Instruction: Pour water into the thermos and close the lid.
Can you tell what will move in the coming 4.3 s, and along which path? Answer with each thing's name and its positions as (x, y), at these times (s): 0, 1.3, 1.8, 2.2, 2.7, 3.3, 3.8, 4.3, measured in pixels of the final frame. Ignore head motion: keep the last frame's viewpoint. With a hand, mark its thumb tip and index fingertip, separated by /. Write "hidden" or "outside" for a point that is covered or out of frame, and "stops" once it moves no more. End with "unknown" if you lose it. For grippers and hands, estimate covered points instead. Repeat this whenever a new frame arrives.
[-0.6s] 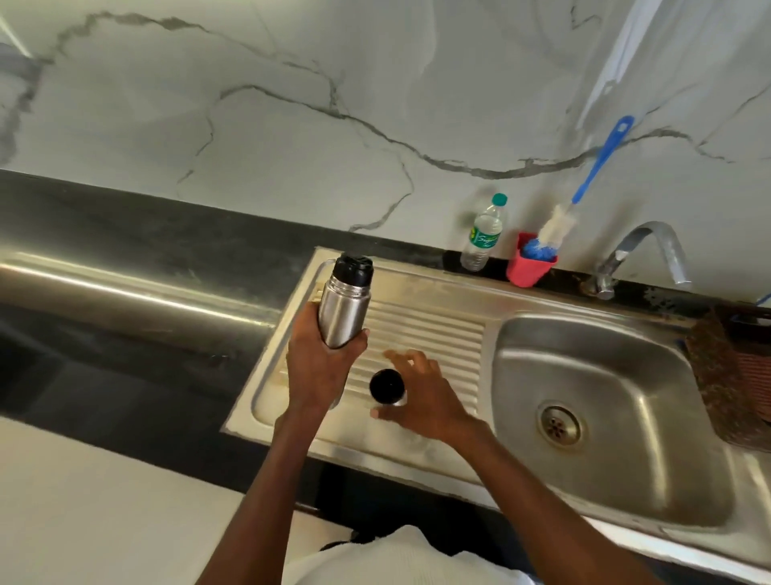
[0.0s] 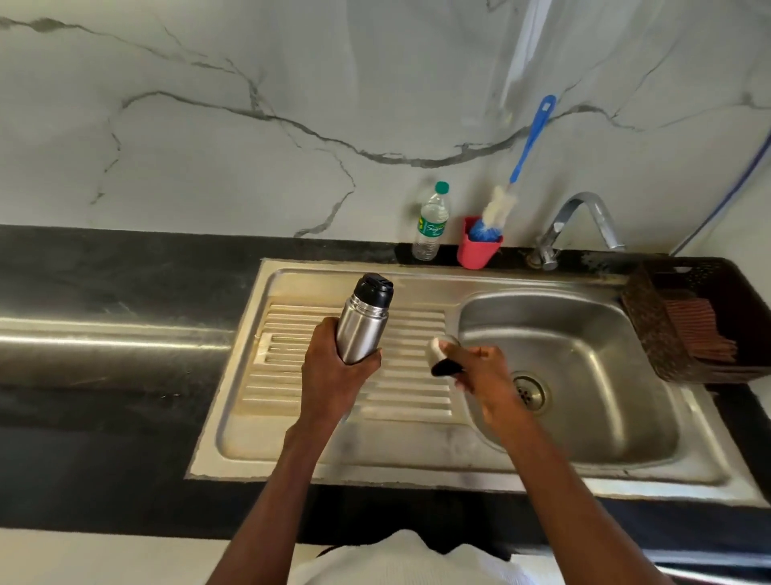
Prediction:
stainless steel thermos: (359, 335) (482, 320) (497, 336) (496, 350) (487, 358) (483, 362) stops
steel thermos cup lid: (443, 357) (570, 332) (572, 298) (551, 324) (541, 328) (541, 330) (538, 334) (545, 338)
left hand: (381, 357)/(352, 335) (501, 343)/(474, 318) (509, 362)/(490, 323) (514, 376)/(494, 335) (509, 383)/(487, 342) (506, 389)/(484, 348) (505, 393)/(484, 350) (508, 395)/(489, 353)
right hand: (443, 342)/(447, 358) (554, 336)/(574, 317) (575, 323)/(576, 274) (555, 346)/(552, 297) (550, 347)/(542, 305) (546, 345)/(540, 303) (537, 338)/(533, 305) (539, 342)/(535, 308)

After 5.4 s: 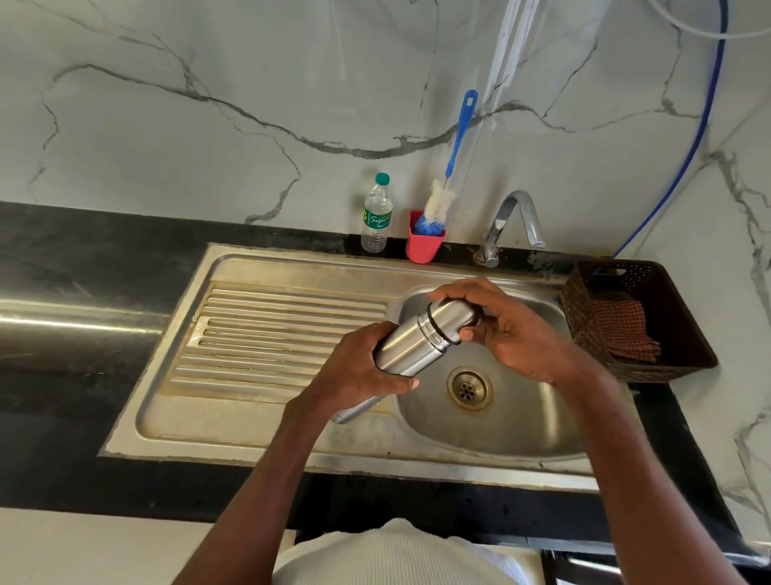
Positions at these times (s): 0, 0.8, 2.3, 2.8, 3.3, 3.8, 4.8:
stainless steel thermos: (394, 359) (396, 352) (405, 351) (402, 356) (400, 348) (412, 342) (367, 320)
steel thermos cup lid: (453, 317) (448, 319) (456, 323) (453, 330) (446, 313) (465, 298) (388, 258)
left hand: (416, 385)/(405, 341) (415, 379)/(405, 339) (423, 378)/(419, 335) (423, 384)/(414, 342) (422, 373)/(412, 330) (437, 363)/(442, 317) (405, 317)/(381, 288)
right hand: (462, 336)/(436, 296) (436, 328)/(435, 300) (440, 314)/(445, 314) (437, 312)/(451, 318) (434, 311)/(434, 290) (447, 280)/(450, 275) (430, 284)/(421, 275)

